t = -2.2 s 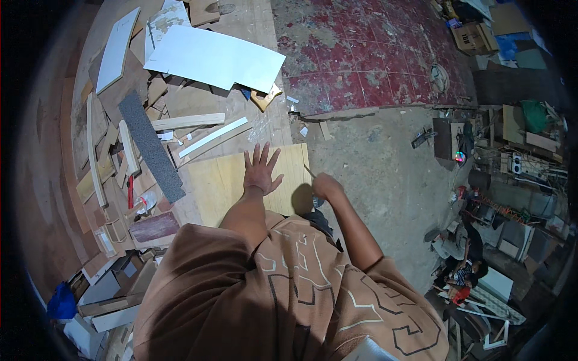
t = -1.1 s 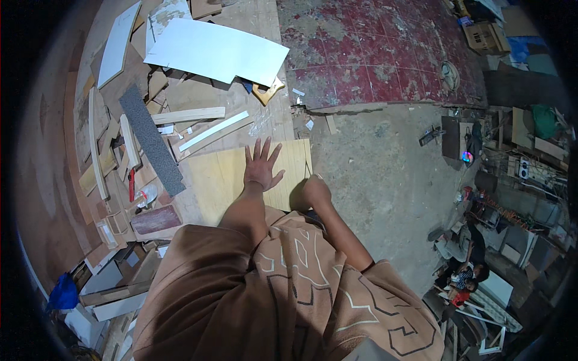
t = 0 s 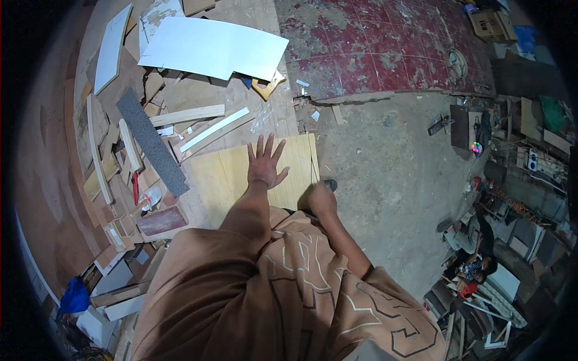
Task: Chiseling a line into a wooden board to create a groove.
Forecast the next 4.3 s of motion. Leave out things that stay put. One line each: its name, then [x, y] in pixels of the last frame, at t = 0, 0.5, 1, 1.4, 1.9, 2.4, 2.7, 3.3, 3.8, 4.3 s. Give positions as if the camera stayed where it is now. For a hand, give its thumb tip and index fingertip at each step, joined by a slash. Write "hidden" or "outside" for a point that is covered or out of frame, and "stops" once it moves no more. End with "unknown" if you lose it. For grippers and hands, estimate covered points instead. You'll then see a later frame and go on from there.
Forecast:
thin metal-bladed chisel tool: [315, 174] [315, 174] [313, 171] [314, 159] [315, 159] [312, 175] [319, 180] [315, 172] [317, 177] [312, 153]
right hand: [316, 189]/[317, 189] [313, 192]/[315, 190] [311, 185]/[313, 184] [311, 173]/[312, 172] [310, 174]/[311, 175] [305, 199]/[309, 198] [324, 200]/[325, 200] [315, 188]/[316, 188] [319, 195]/[319, 195] [310, 166]/[314, 160]

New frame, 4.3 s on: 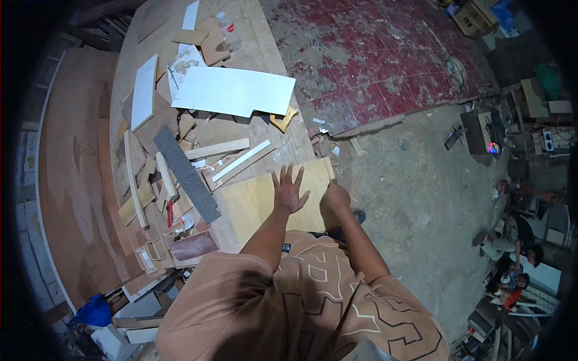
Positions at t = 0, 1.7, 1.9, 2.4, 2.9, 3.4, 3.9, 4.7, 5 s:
thin metal-bladed chisel tool: [331, 179] [332, 184] [336, 203] [332, 193] [333, 191] [329, 185] [326, 186] [335, 206] [329, 187]
right hand: [331, 191]/[334, 186] [331, 201]/[334, 200] [335, 217]/[339, 217] [334, 210]/[336, 208] [333, 203]/[334, 203] [328, 196]/[330, 196] [326, 194]/[328, 195] [335, 222]/[336, 222] [328, 199]/[329, 199]

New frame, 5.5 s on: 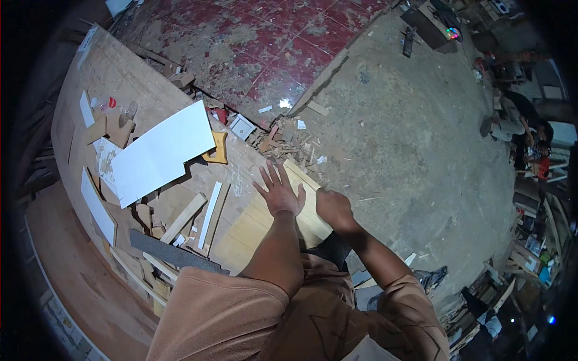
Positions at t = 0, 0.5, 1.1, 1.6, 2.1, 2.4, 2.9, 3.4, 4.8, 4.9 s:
thin metal-bladed chisel tool: [316, 189] [312, 187] [316, 192] [312, 188] [310, 185] [324, 203] [325, 201] [326, 203] [307, 187] [314, 194]
right hand: [327, 204]/[327, 202] [322, 201]/[323, 199] [323, 206]/[325, 204] [318, 201]/[319, 199] [314, 198]/[317, 197] [334, 220]/[336, 217] [336, 218]/[336, 216] [337, 219]/[338, 219] [312, 197]/[313, 199] [320, 205]/[321, 207]

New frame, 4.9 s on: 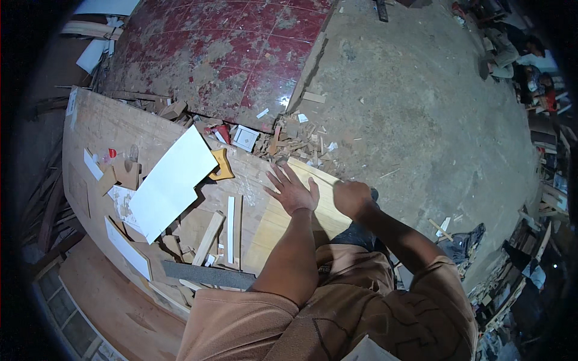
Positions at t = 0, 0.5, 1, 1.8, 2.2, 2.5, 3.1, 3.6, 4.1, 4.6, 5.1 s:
thin metal-bladed chisel tool: [329, 183] [335, 186] [324, 179] [336, 187] [336, 186] [320, 177] stops
right hand: [337, 193]/[339, 194] [348, 200]/[349, 199] [333, 189]/[335, 189] [349, 203]/[351, 203] [350, 201]/[352, 201] [331, 188]/[333, 189] [331, 191]/[334, 193] [325, 188]/[328, 188] [328, 187]/[330, 188] [323, 186]/[328, 188] [326, 190]/[330, 191]

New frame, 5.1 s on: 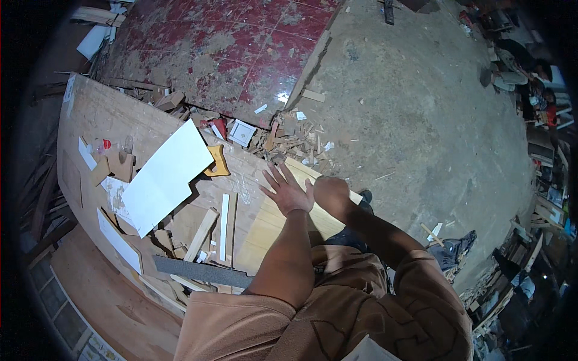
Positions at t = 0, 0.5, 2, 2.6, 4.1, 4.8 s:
thin metal-bladed chisel tool: [313, 180] [315, 179] [323, 183] [321, 184] [335, 192] [318, 180]
right hand: [321, 191]/[325, 192] [327, 195]/[329, 196] [334, 195]/[336, 194] [335, 198]/[337, 198] [351, 206]/[351, 205] [328, 191]/[331, 190]

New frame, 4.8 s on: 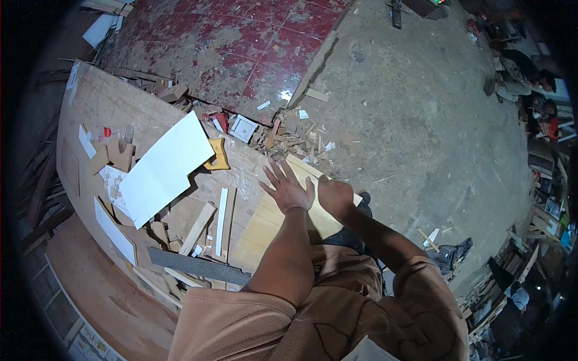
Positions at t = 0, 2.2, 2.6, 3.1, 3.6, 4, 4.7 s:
thin metal-bladed chisel tool: [317, 179] [324, 192] [326, 190] [330, 193] [322, 184] [316, 179] [319, 181]
right hand: [327, 191]/[330, 190] [337, 217]/[339, 216] [339, 208]/[340, 206] [343, 209]/[345, 208] [331, 194]/[332, 193] stops

